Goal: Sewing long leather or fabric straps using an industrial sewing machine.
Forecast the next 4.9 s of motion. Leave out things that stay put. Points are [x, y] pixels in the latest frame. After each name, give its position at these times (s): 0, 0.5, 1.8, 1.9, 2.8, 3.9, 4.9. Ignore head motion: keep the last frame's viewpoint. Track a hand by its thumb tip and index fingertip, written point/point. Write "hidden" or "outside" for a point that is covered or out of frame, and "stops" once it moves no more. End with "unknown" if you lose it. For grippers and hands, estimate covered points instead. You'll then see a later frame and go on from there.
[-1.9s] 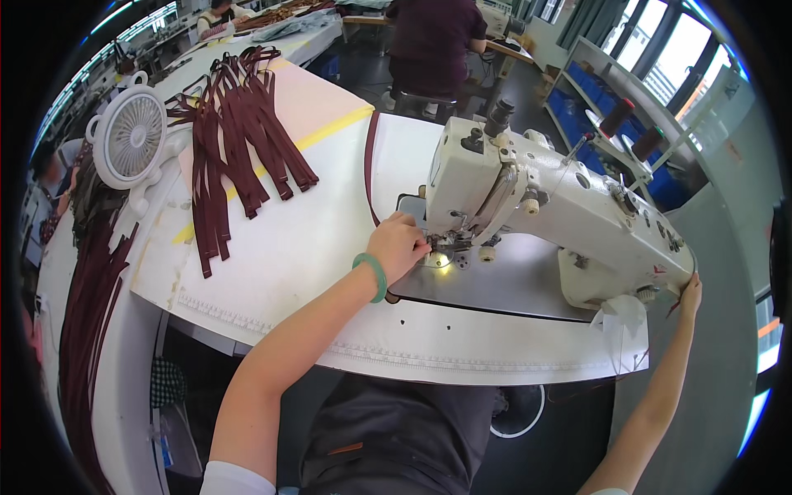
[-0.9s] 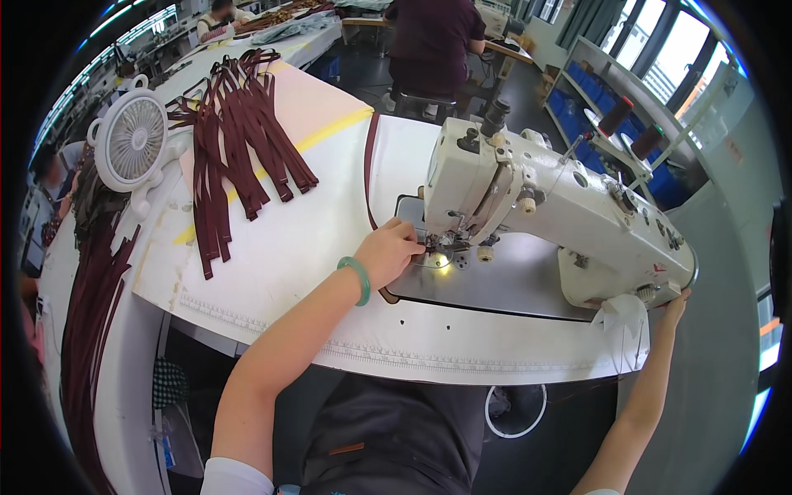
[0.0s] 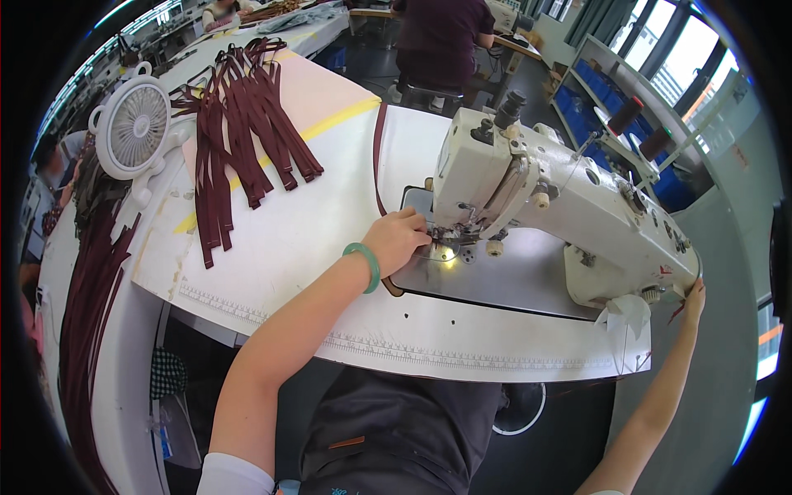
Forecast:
maroon strap: [376, 165] [375, 183] [367, 182] [370, 182] [366, 178] [440, 298] [433, 283]
left hand: [412, 246]/[422, 242] [419, 276]/[425, 263] [432, 280]/[435, 261] [431, 281]/[434, 261] [431, 267]/[432, 261] [407, 423]/[396, 415] [213, 148]/[211, 142]
right hand: [698, 274]/[690, 280] [694, 282]/[688, 281] [684, 292]/[677, 283] [686, 290]/[677, 281] [668, 311]/[653, 305] [446, 338]/[433, 328] [451, 335]/[432, 325]

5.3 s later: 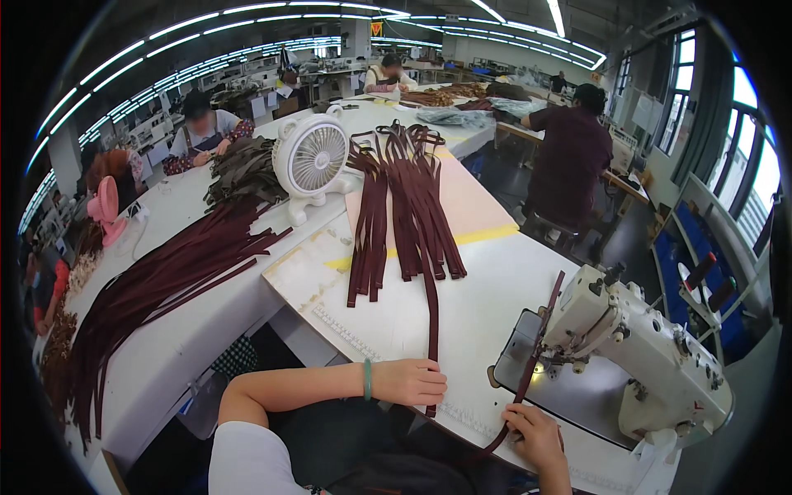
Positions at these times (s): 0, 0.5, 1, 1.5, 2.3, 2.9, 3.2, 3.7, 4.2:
maroon strap: [433, 316] [373, 332] [348, 342] [433, 387] [471, 413] [468, 414] [469, 414] [469, 415] hidden
left hand: [428, 389]/[439, 389] [370, 450]/[377, 443] [398, 474]/[414, 477] [458, 373]/[476, 359] [510, 395]/[518, 380] stops

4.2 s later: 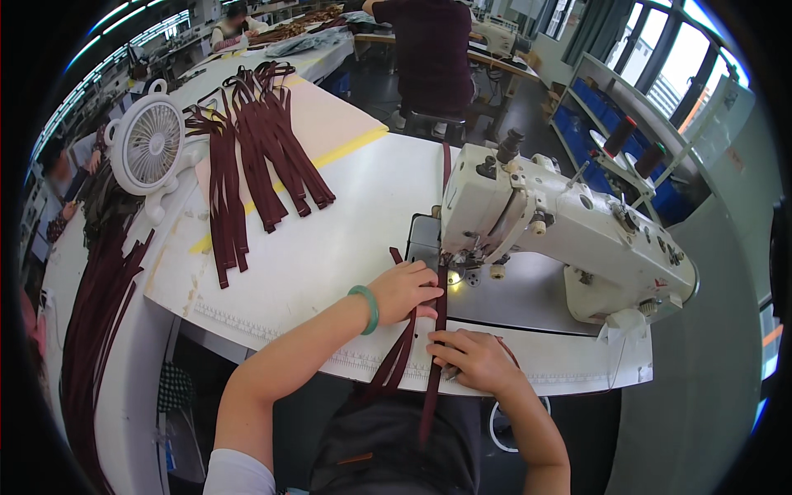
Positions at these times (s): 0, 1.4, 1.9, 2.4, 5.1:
maroon strap: [442, 309] [440, 282] [445, 273] [451, 162] [412, 176]
maroon strap: hidden [407, 354] [404, 354] [404, 351] [430, 325]
thread snips with red ribbon: [452, 372] [459, 368] [457, 337] [460, 329] hidden
right hand: [450, 363]/[434, 351] [456, 359]/[442, 345] [460, 331]/[450, 319] [460, 322]/[454, 309] [646, 232]/[629, 223]

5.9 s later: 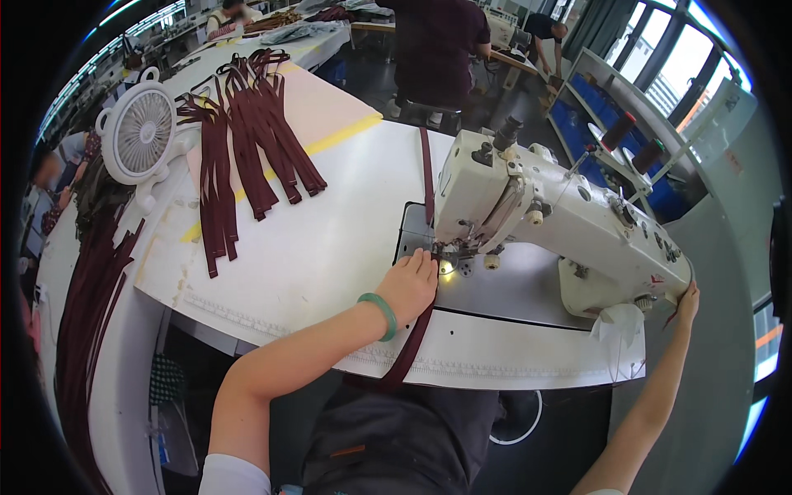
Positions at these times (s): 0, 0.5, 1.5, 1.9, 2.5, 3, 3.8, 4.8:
maroon strap: [412, 346] [413, 345] [417, 342] [410, 342] [407, 344] [416, 346] [435, 354] [427, 348]
thread snips with red ribbon: hidden hidden hidden hidden hidden hidden [531, 343] [423, 255]
left hand: [422, 285]/[431, 260] [420, 282]/[431, 259] [428, 282]/[440, 263] [416, 281]/[431, 260] [413, 281]/[427, 260] [416, 288]/[428, 281] [409, 464]/[431, 462] [411, 226]/[407, 217]
right hand: [692, 279]/[688, 284] [686, 292]/[679, 292] [707, 282]/[701, 286] [681, 298]/[675, 293] [673, 301]/[664, 293] [668, 309]/[661, 298] [514, 336]/[505, 340] [426, 244]/[410, 247]

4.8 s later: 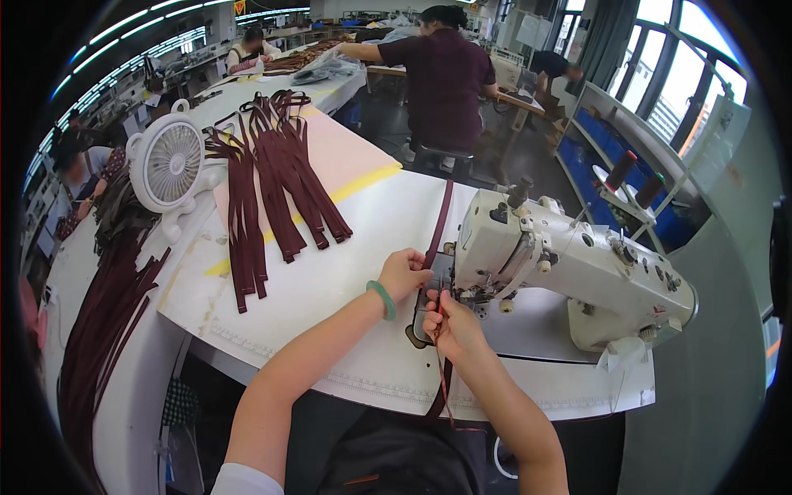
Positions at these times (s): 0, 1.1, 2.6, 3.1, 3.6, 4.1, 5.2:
maroon strap: [441, 223] [202, 187] hidden hidden hidden hidden hidden
maroon strap: [443, 386] [453, 363] [450, 386] [449, 383] [446, 391] [440, 381] [447, 399]
thread snips with red ribbon: [441, 301] hidden [462, 456] [466, 445] [454, 453] [441, 439] [463, 460]
left hand: [430, 273]/[426, 264] [107, 251]/[110, 242] [430, 332]/[446, 327] [430, 334]/[448, 330] [428, 335]/[447, 330] [419, 457]/[423, 454] [403, 418]/[419, 413]
right hand: [444, 290]/[429, 293] [425, 427]/[430, 440] [438, 467]/[429, 467] [442, 455]/[432, 455] [435, 456]/[415, 461] [420, 439]/[414, 436] [439, 466]/[427, 467]

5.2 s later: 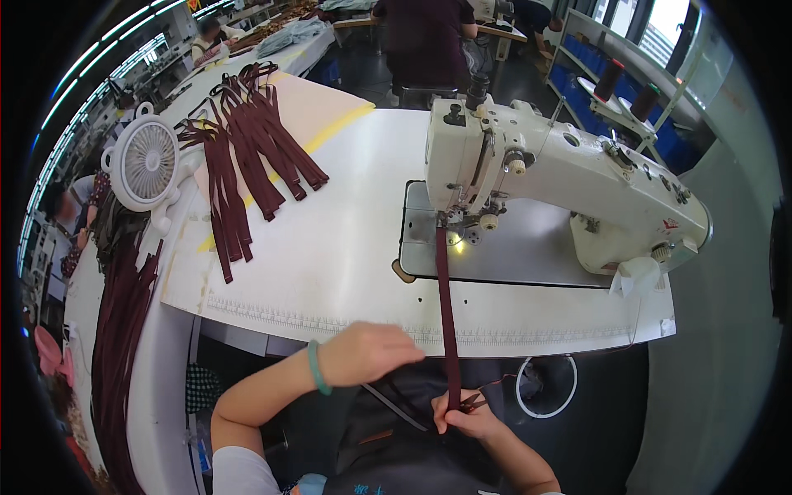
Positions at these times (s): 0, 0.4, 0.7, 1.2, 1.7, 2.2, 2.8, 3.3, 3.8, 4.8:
maroon strap: [449, 337] [444, 322] [448, 316] [446, 319] [446, 319] [447, 313] [446, 306] [447, 305] [451, 272] [448, 304]
thread snips with red ribbon: [470, 403] [462, 391] [474, 390] [464, 392] [461, 403] [464, 381] [463, 373] hidden hidden [466, 384]
left hand: [400, 362]/[415, 355] [430, 266]/[431, 260] [425, 266]/[432, 260] [424, 267]/[435, 260] [425, 266]/[431, 262] [425, 268]/[435, 262] [424, 269]/[436, 263] [426, 265]/[438, 258] [440, 263]/[437, 258] [426, 266]/[435, 259]
right hand: [446, 412]/[434, 414] [435, 396]/[419, 392] [449, 395]/[436, 403] [439, 402]/[428, 409] [437, 417]/[427, 421] [442, 388]/[431, 393] [443, 382]/[429, 387] [438, 393]/[432, 399] [460, 356]/[451, 362] [449, 387]/[435, 389]

